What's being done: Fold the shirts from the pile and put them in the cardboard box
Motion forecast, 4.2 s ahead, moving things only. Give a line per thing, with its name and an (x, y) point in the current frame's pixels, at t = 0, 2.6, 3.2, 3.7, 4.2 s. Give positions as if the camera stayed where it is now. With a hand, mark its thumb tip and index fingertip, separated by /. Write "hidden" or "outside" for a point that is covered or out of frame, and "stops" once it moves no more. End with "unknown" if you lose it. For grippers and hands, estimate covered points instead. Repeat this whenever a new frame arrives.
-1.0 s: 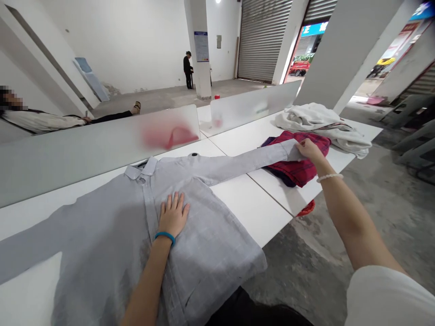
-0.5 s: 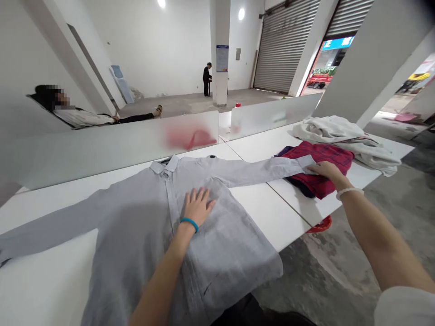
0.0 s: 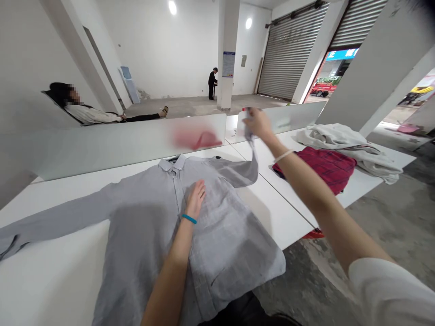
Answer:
left hand: (196, 184)/(204, 180) (183, 171)/(181, 174) (176, 172)/(173, 170) (174, 173)/(172, 168) (193, 176)/(194, 171)

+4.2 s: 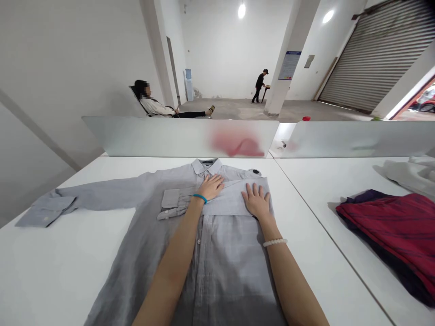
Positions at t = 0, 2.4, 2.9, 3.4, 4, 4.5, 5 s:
left hand: (223, 185)/(226, 179) (181, 211)/(188, 213) (153, 199)/(153, 195) (148, 202)/(155, 200) (165, 204)/(165, 194) (196, 201)/(195, 190) (165, 199)/(155, 189)
right hand: (242, 192)/(247, 184) (175, 172)/(173, 169) (231, 168)/(225, 156) unknown

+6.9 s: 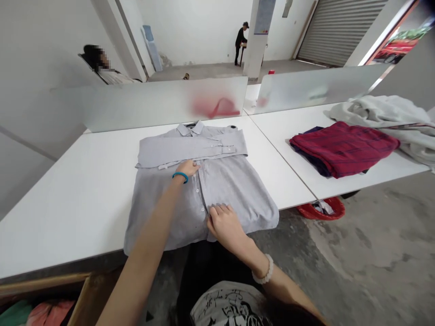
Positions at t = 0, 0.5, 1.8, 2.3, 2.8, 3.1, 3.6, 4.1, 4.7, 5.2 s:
light grey button-up shirt: (200, 183) (196, 183) (198, 192) (203, 220) (199, 200) (191, 175) (193, 168) (193, 168) (194, 167) (193, 182)
left hand: (200, 167)/(195, 172) (199, 165)/(196, 160) unknown
right hand: (210, 217)/(211, 220) (203, 245)/(194, 234) (266, 237)/(259, 233) (290, 279)/(276, 275) (266, 191)/(264, 195) (240, 137)/(242, 141) (206, 154)/(203, 148) (243, 160)/(248, 162) (255, 163)/(257, 169) (262, 178)/(263, 171)

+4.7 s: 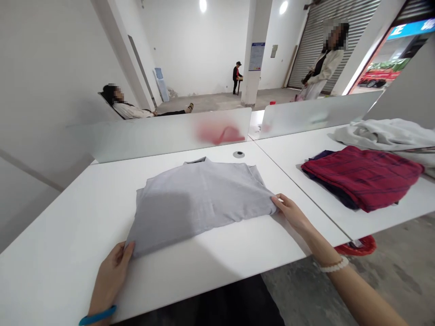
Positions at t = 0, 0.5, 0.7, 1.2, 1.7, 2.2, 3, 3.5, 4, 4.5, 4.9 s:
light grey button-up shirt: (204, 201) (204, 218) stops
left hand: (136, 241)/(133, 249) (113, 277)/(104, 269) (157, 250)/(155, 235) (160, 258)/(157, 240) (190, 200)/(189, 190) (172, 196)/(169, 188) (174, 189)/(171, 182) (190, 233)/(183, 218) (163, 252)/(160, 232) (193, 248)/(189, 231) (274, 242)/(265, 219)
right hand: (272, 196)/(274, 202) (282, 214)/(281, 204) (258, 211)/(253, 200) (241, 213)/(239, 197) (213, 192)/(212, 182) (239, 183)/(237, 173) (210, 183)/(209, 175) (201, 202)/(197, 194) (249, 214)/(245, 200) (287, 227)/(293, 230) (283, 223)/(291, 237)

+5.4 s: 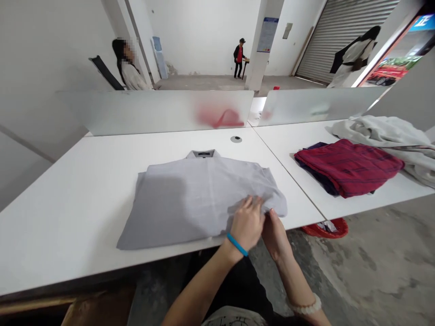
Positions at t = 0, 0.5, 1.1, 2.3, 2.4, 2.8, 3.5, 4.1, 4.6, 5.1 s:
light grey button-up shirt: (203, 199) (214, 204) (209, 206) (180, 206) (179, 207) (178, 211) (176, 203) stops
left hand: (264, 212)/(264, 199) (239, 184)/(234, 172) (216, 170)/(208, 163) (153, 199)/(152, 194) (151, 198)/(152, 193) (150, 192)/(157, 190) (195, 228)/(192, 208) (164, 209)/(153, 195) (213, 175)/(214, 165) (186, 170)/(183, 159)
right hand: (271, 206)/(261, 201) (278, 207)/(280, 204) (275, 199)/(274, 196) (126, 297)/(113, 275) (129, 299)/(115, 283) (213, 244)/(195, 226) (215, 241)/(199, 228) (199, 224)/(192, 207) (200, 225)/(194, 208) (213, 216)/(210, 204)

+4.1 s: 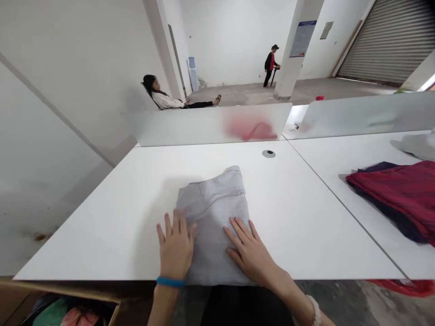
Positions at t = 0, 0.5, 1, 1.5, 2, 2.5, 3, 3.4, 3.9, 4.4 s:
light grey button-up shirt: (212, 228) (212, 228) (212, 228) (220, 237) (219, 246) outside outside outside outside outside
left hand: (198, 227)/(189, 210) (245, 194)/(246, 182) (218, 186)/(215, 174) (206, 192)/(197, 188) (197, 189)/(197, 188) (10, 267)/(9, 261) outside outside outside/(51, 325) (199, 262)/(195, 239)
right hand: (232, 249)/(225, 228) (232, 249)/(226, 228) (247, 243)/(244, 228) (244, 257)/(253, 263) (250, 264)/(249, 232) (156, 297)/(151, 257) outside outside outside unknown

